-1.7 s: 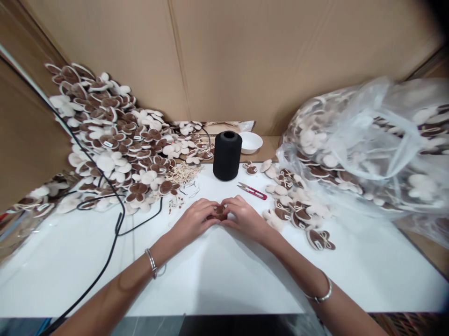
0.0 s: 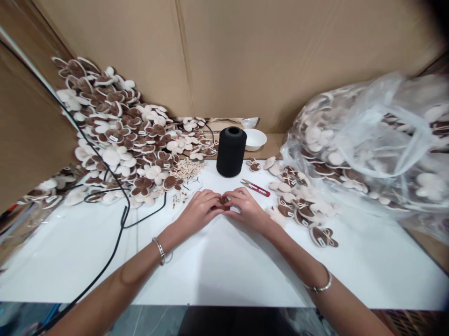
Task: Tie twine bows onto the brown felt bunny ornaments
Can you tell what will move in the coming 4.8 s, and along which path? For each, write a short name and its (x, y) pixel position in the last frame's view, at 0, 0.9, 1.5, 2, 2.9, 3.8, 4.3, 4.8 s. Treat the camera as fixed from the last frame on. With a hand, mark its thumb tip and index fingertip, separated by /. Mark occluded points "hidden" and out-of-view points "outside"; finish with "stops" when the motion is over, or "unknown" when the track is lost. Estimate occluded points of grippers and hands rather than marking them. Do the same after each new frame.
left hand: (223, 210)/(224, 209) (223, 207)/(223, 209) (222, 204)/(220, 201) (220, 205)/(220, 201) (219, 206)/(220, 208) (218, 208)/(222, 206) (217, 187)/(221, 174) (243, 151)/(239, 132)
right hand: (223, 212)/(223, 209) (223, 207)/(225, 209) (223, 207)/(223, 198) (224, 205)/(223, 205) stops

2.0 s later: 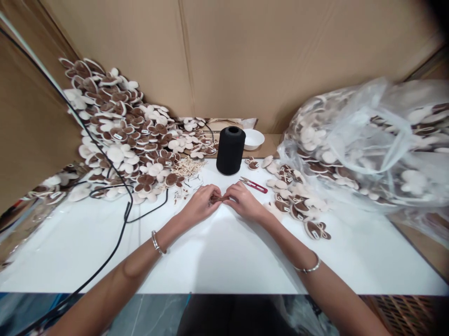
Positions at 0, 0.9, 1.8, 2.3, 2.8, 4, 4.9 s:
brown felt bunny ornament: (220, 199) (221, 199) (221, 203) (222, 201) (222, 200) (225, 200) (212, 190)
left hand: (220, 201)/(221, 197) (220, 201)/(221, 203) (219, 203)/(223, 201) (218, 182)/(221, 170) (242, 149)/(239, 131) (228, 181)/(219, 182) (211, 170)/(222, 175)
right hand: (224, 201)/(223, 200) (225, 201)/(223, 198) (227, 202)/(224, 201) (227, 202)/(226, 201) (228, 201)/(225, 200) (230, 201)/(227, 199) (219, 199)/(216, 193)

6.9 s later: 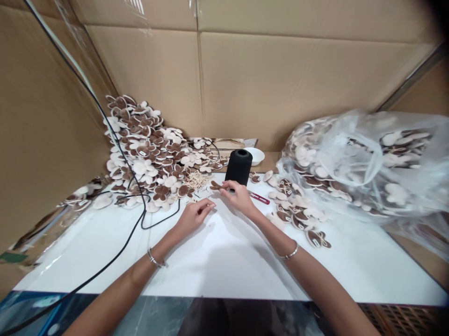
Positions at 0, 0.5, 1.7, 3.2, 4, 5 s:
left hand: (213, 206)/(215, 210) (212, 207)/(213, 210) (217, 183)/(219, 187) (217, 201)/(218, 204) (218, 205)/(218, 207) (215, 194)/(215, 196)

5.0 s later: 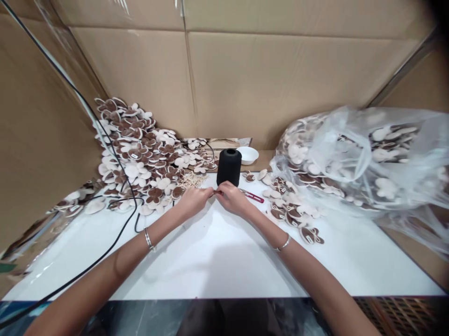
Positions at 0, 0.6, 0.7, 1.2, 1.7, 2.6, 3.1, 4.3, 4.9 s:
left hand: (208, 195)/(209, 196) (207, 197)/(209, 199) (205, 193)/(210, 194) (209, 197)/(208, 200) (210, 193)/(209, 197) (210, 202)/(210, 207) (215, 199)/(214, 201) (213, 201)/(213, 203) (214, 193)/(214, 195)

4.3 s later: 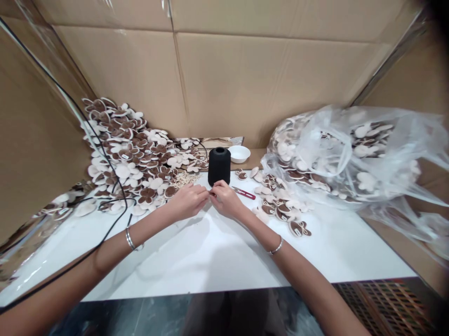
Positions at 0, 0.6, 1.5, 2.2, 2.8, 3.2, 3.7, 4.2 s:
brown felt bunny ornament: (211, 193) (208, 193) (203, 181) (208, 183) (200, 196) (201, 193) (201, 194) (201, 198)
left hand: (205, 199)/(205, 201) (205, 191)/(206, 193) (202, 185)/(206, 184) (202, 190)/(207, 187) (197, 187)/(200, 191) (205, 197)/(205, 193) (202, 195)/(204, 193) (203, 192)/(204, 197)
right hand: (212, 195)/(210, 197) (211, 196)/(208, 198) (210, 184)/(209, 183) (212, 187)/(210, 189) (207, 198)/(203, 196) (208, 198)/(206, 196) (205, 197)/(206, 193) (206, 196)/(208, 196)

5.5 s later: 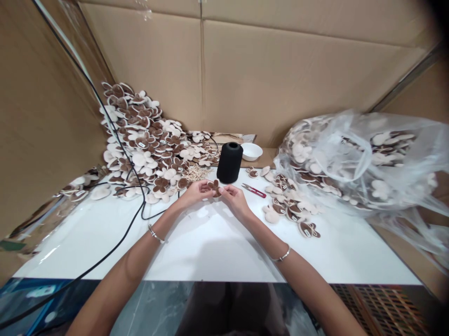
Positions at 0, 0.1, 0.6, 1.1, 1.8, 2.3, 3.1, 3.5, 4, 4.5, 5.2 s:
brown felt bunny ornament: (214, 189) (214, 189) (214, 188) (214, 192) (211, 198) (213, 196) (217, 198) (218, 198) (215, 193) (217, 192) (184, 155)
red thread snips: (255, 190) (255, 190) (255, 190) (255, 190) (255, 190) (246, 186) (220, 192) (223, 191) (229, 190) (232, 190) (239, 184)
left hand: (217, 194)/(216, 188) (217, 194)/(216, 188) (218, 197)/(217, 187) (216, 189)/(213, 192) (214, 196)/(211, 197) (212, 197)/(209, 192) (214, 198)/(209, 195) (215, 196)/(210, 194) (210, 187)/(212, 187) (216, 193)/(213, 194) (190, 164)/(189, 162)
right hand: (220, 189)/(220, 193) (220, 189)/(220, 193) (220, 189)/(219, 193) (216, 179)/(211, 178) (225, 180)/(223, 176) (253, 191)/(248, 185) (220, 189)/(223, 198) (221, 186)/(226, 195) (222, 193)/(225, 197) (223, 192)/(226, 196) (233, 187)/(231, 189)

